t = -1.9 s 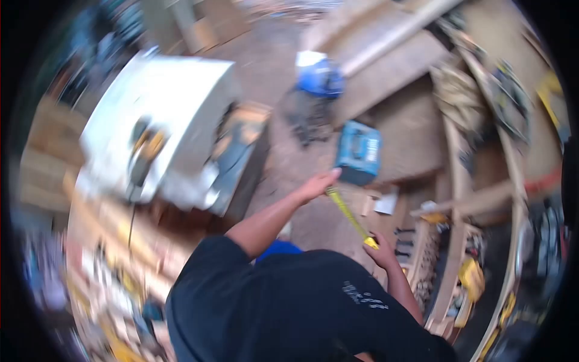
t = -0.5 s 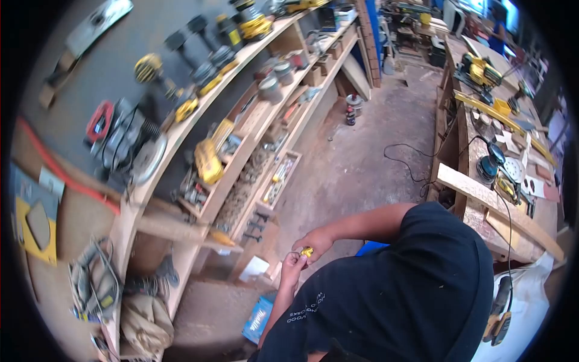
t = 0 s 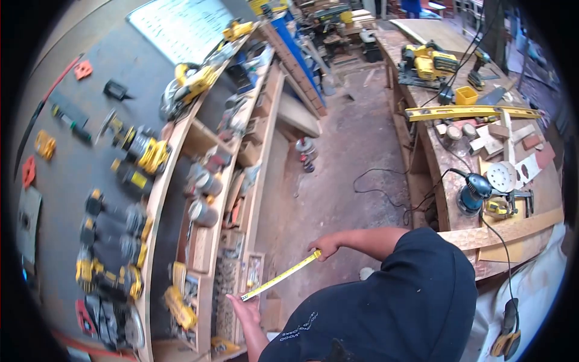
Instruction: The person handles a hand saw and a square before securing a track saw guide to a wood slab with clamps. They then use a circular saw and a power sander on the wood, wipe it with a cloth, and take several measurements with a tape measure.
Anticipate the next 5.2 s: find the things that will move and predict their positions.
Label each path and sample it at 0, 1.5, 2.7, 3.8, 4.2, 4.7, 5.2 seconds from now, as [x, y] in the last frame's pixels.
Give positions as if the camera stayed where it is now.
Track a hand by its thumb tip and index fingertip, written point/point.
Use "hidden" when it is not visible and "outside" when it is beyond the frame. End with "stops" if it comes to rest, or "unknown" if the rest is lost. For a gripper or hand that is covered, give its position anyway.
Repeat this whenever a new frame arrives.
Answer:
yellow tape measure: [317, 253] [327, 87] [342, 42] [344, 54] [346, 47] [346, 38] [344, 36]
aluminum track saw guide rail: [318, 58] [318, 58] [318, 58] [318, 58] [318, 58] [317, 57] [325, 46]
left hand: [226, 296]/[243, 294] [322, 86]/[324, 89] [321, 39]/[323, 43] [328, 48]/[327, 51] [334, 41]/[334, 45] [301, 38]/[299, 38] [317, 29]/[318, 28]
right hand: [321, 262]/[308, 251] [323, 87]/[322, 81] [341, 45]/[343, 43] [344, 54]/[341, 55] [346, 47]/[344, 48] [344, 38]/[345, 38] [344, 36]/[342, 36]

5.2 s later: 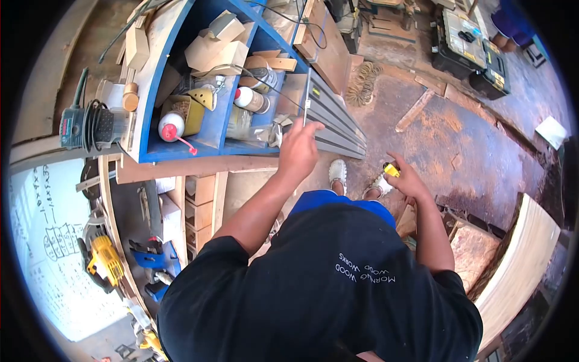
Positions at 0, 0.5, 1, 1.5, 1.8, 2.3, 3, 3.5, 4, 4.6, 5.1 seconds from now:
yellow tape measure: [391, 170] [411, 173] [407, 170] [386, 152] [363, 148] [332, 146] [461, 230] [486, 256] [511, 198] [473, 271] [437, 336]
aluminum track saw guide rail: [335, 122] [317, 118] [305, 121] [303, 126] [283, 121] [283, 121] hidden hidden hidden hidden hidden
left hand: [307, 136]/[316, 126] [269, 117]/[276, 111] [249, 126]/[253, 118] [259, 126]/[249, 118] [312, 134]/[312, 127] [320, 137]/[317, 137] [451, 98]/[443, 106] [524, 161]/[517, 162] [528, 161]/[524, 159] [521, 224]/[513, 232] [495, 243]/[490, 245]
right hand: [388, 178]/[390, 153] [407, 182]/[407, 158] [402, 178]/[401, 153] [381, 163]/[378, 137] [356, 161]/[355, 131] [323, 158]/[328, 127] [450, 233]/[468, 221] [479, 248]/[488, 244] [514, 187]/[517, 198] [478, 262]/[477, 271] [443, 330]/[442, 337]

